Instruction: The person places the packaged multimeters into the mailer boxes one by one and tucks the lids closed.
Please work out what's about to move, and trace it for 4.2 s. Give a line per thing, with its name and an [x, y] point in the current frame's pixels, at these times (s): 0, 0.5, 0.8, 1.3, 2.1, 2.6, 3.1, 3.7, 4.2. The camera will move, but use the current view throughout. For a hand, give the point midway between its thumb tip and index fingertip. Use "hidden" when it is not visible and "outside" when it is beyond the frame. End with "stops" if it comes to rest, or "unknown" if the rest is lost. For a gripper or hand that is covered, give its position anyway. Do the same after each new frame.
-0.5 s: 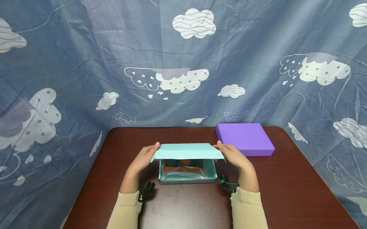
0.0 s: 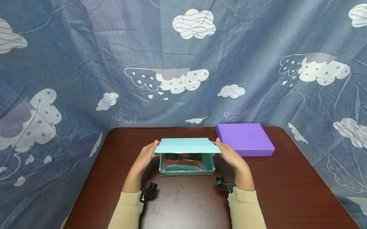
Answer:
light teal mailer box: [187, 156] [187, 152] [186, 149] [186, 146] [186, 146] [186, 146] [186, 146] [186, 142] [190, 140]
left hand: [165, 143] [168, 144] [168, 143] [171, 148] [169, 152] [168, 156] [169, 153] [173, 154] [177, 151]
right hand: [221, 141] [218, 141] [216, 140] [216, 144] [215, 150] [217, 153] [216, 151] [213, 153] [218, 149]

